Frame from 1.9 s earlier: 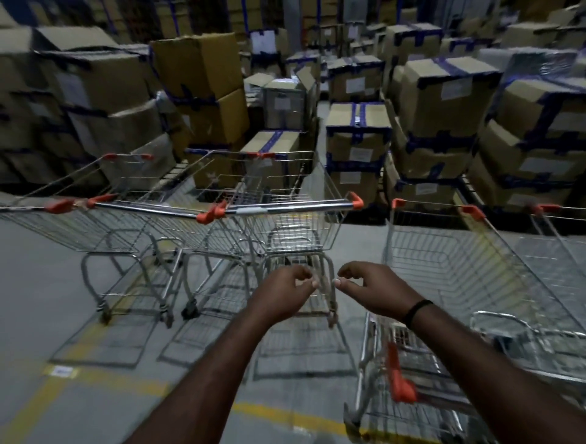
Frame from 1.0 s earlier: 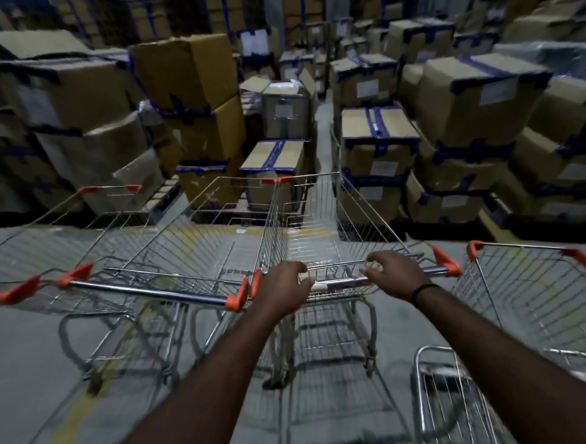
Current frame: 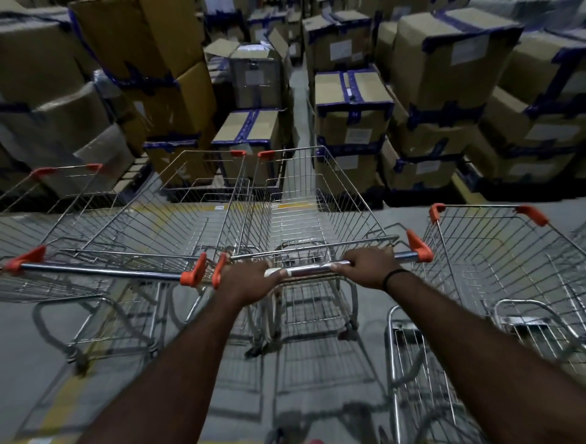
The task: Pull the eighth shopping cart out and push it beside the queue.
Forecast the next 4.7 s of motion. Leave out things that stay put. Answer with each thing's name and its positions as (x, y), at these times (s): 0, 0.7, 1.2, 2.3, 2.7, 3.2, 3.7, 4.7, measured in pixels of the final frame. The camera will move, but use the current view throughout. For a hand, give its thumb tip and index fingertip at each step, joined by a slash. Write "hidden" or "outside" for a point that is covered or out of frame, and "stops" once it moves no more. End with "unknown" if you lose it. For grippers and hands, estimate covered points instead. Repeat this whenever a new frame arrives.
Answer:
wire shopping cart with orange handle ends: (302, 233) (316, 245) (321, 258) (313, 300) (306, 312) (303, 324) (299, 329) (302, 329)
left hand: (287, 268)/(268, 272) (309, 296)/(284, 291) (314, 324)/(286, 324) outside/(238, 435) outside outside outside outside
right hand: (330, 262)/(345, 269) (356, 291)/(376, 295) (367, 318)/(382, 316) outside outside outside outside outside

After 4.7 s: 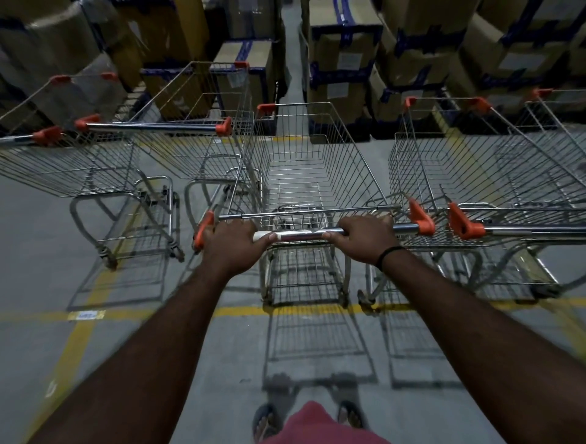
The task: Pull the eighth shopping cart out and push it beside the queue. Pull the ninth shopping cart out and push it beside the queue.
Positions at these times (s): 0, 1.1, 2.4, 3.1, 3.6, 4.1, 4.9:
wire shopping cart with orange handle ends: (302, 194) (284, 197) (336, 190) stops
wire shopping cart with orange handle ends: (197, 136) (197, 136) (197, 136) (191, 131) (184, 130) (164, 134) (151, 146)
left hand: (274, 232)/(254, 240) (276, 225)/(263, 238) (48, 132)/(52, 138) (111, 114)/(111, 116) (123, 128)/(117, 138) (111, 140)/(109, 150) (95, 160)/(92, 167)
right hand: (324, 229)/(347, 238) (322, 227)/(339, 238) (74, 129)/(91, 137) (152, 123)/(173, 135) (146, 128)/(173, 140) (127, 134)/(159, 146) (112, 157)/(152, 170)

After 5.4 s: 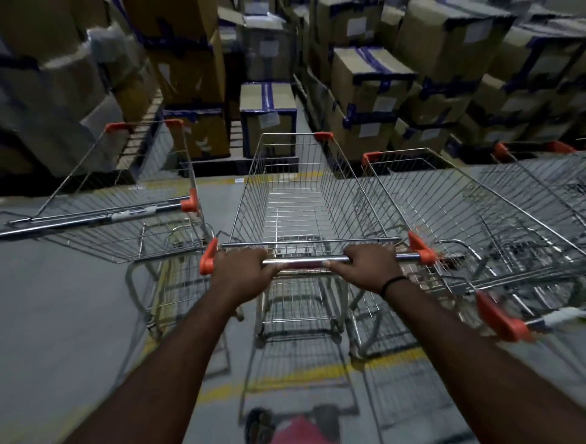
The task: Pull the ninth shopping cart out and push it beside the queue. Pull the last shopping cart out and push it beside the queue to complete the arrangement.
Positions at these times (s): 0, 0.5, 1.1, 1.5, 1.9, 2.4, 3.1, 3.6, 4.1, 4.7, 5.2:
wire shopping cart with orange handle ends: (300, 224) (298, 241) (292, 251) (294, 253) (294, 251) (292, 251) (320, 242) stops
wire shopping cart with orange handle ends: (142, 206) (142, 206) (142, 206) (142, 206) (142, 206) (142, 206) (142, 206) (143, 209) (162, 210) (166, 207) (163, 204)
left hand: (283, 261)/(262, 267) (281, 306)/(256, 312) (275, 338)/(249, 346) (270, 348)/(245, 359) (271, 349)/(247, 358) (251, 340)/(247, 336) (72, 305)/(73, 326) (30, 223)/(37, 233) (66, 217)/(59, 226) (36, 217)/(28, 224) (47, 210)/(32, 221)
right hand: (324, 260)/(353, 266) (331, 303)/(353, 300) (328, 332)/(356, 332) (325, 343)/(356, 344) (326, 343)/(356, 346) (315, 337)/(339, 333) (96, 301)/(133, 318) (59, 213)/(86, 228) (97, 199)/(121, 203) (79, 203)/(111, 220) (94, 198)/(126, 209)

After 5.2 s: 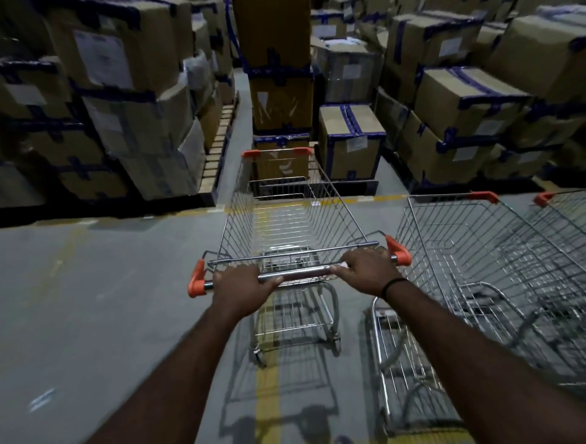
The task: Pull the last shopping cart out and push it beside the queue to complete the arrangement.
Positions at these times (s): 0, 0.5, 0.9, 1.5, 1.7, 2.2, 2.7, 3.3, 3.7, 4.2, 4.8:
wire shopping cart with orange handle ends: (288, 240) (305, 244) (310, 248) (304, 268) (300, 276) (301, 296) (297, 325) (304, 350) (306, 351) (307, 350) (305, 358)
left hand: (282, 276)/(256, 284) (282, 278)/(252, 287) (288, 293)/(267, 292) (286, 329)/(260, 336) (283, 348)/(256, 347) (285, 407)/(254, 386) outside outside outside outside outside
right hand: (329, 264)/(348, 272) (328, 287)/(344, 285) (341, 285)/(359, 288) (341, 325)/(370, 333) (340, 343)/(370, 351) (352, 396)/(379, 391) outside outside outside outside outside

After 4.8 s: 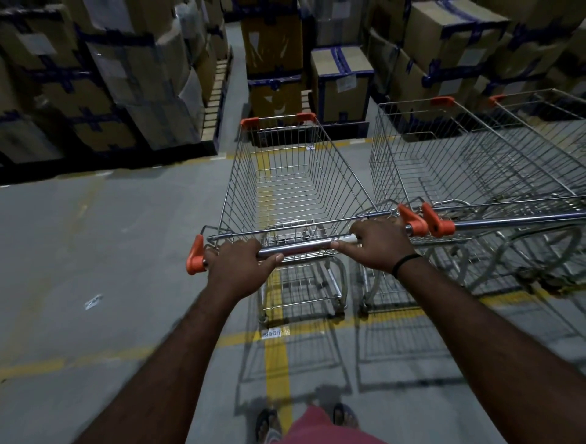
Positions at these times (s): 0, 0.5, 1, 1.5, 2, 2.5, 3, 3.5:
wire shopping cart with orange handle ends: (291, 206) (292, 208) (296, 207) (302, 205) (281, 196) (262, 188) (272, 188) (270, 183)
left hand: (281, 252)/(261, 257) (280, 253)/(261, 258) (280, 253)/(260, 261) (281, 245)/(263, 259) (274, 255)/(268, 260) (270, 249)/(262, 258) (252, 242)/(250, 236) (268, 213)/(265, 220)
right hand: (332, 238)/(360, 245) (338, 239)/(358, 243) (394, 215)/(408, 211) (387, 214)/(397, 207) (336, 217)/(351, 237) (301, 225)/(316, 245) (305, 223)/(322, 247) (305, 223)/(323, 243)

